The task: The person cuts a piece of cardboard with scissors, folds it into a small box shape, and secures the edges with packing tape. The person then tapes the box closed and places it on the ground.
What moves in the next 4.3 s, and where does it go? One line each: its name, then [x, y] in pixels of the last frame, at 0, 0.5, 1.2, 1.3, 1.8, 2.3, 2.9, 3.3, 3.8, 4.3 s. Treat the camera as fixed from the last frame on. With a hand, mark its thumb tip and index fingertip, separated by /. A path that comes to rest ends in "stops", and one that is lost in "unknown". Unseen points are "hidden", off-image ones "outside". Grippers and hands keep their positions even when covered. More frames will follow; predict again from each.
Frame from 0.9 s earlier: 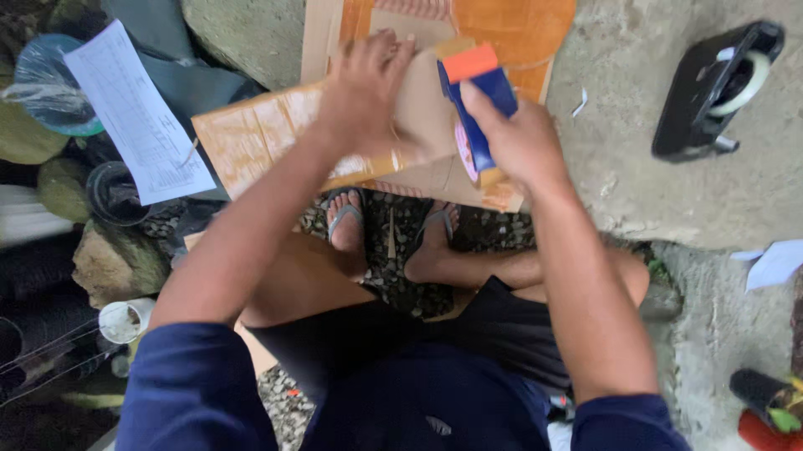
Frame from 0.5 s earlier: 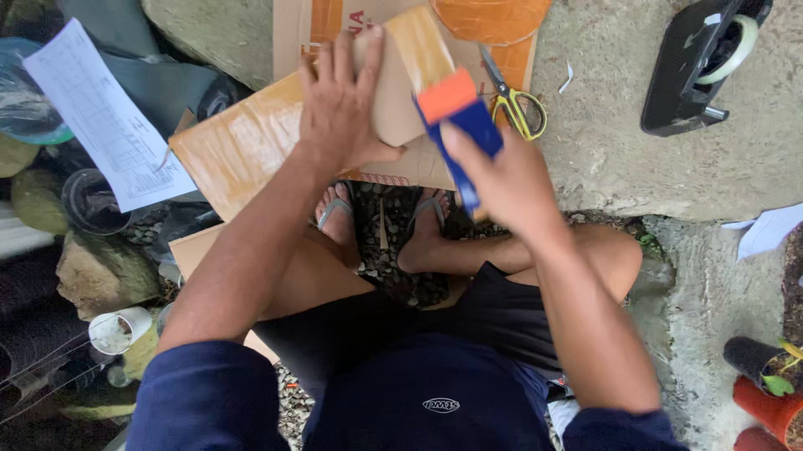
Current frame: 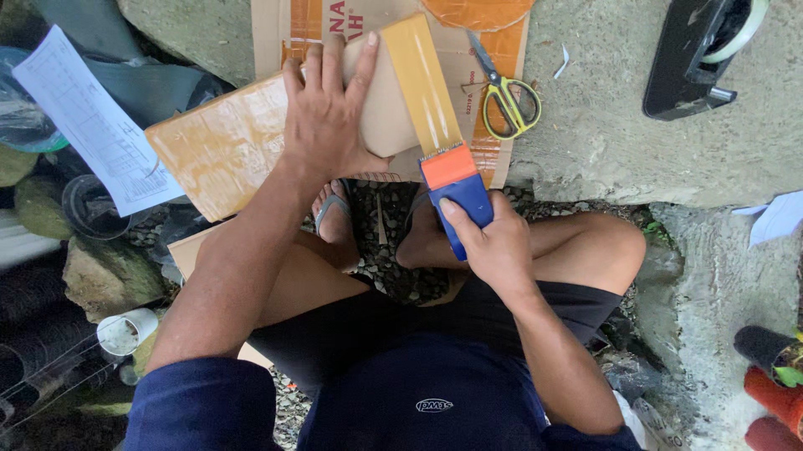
long taped cardboard box: [299, 119] [299, 115] [297, 115] [296, 116] [284, 114] [311, 139] [300, 131] [299, 129] [302, 125] [293, 115]
blue and orange handheld tape dispenser: [458, 198] [458, 197] [455, 192] [455, 190] [457, 172] [443, 116] [458, 152] [463, 199] [457, 182] [476, 126]
left hand: [382, 157]/[368, 32] [380, 162]/[366, 34] [382, 161]/[367, 33] [382, 160]/[368, 32] [370, 155]/[372, 24] [363, 108]/[359, 48] [386, 166]/[344, 37] [387, 172]/[349, 34] [385, 171]/[353, 34] [375, 122]/[367, 15]
right hand: [448, 204]/[473, 208] [448, 203]/[469, 207] [447, 199]/[466, 204] [446, 193]/[466, 199] [450, 173]/[450, 183] [427, 100]/[433, 115] [443, 160]/[465, 185] [452, 203]/[474, 208] [449, 186]/[471, 194] [469, 126]/[468, 146]

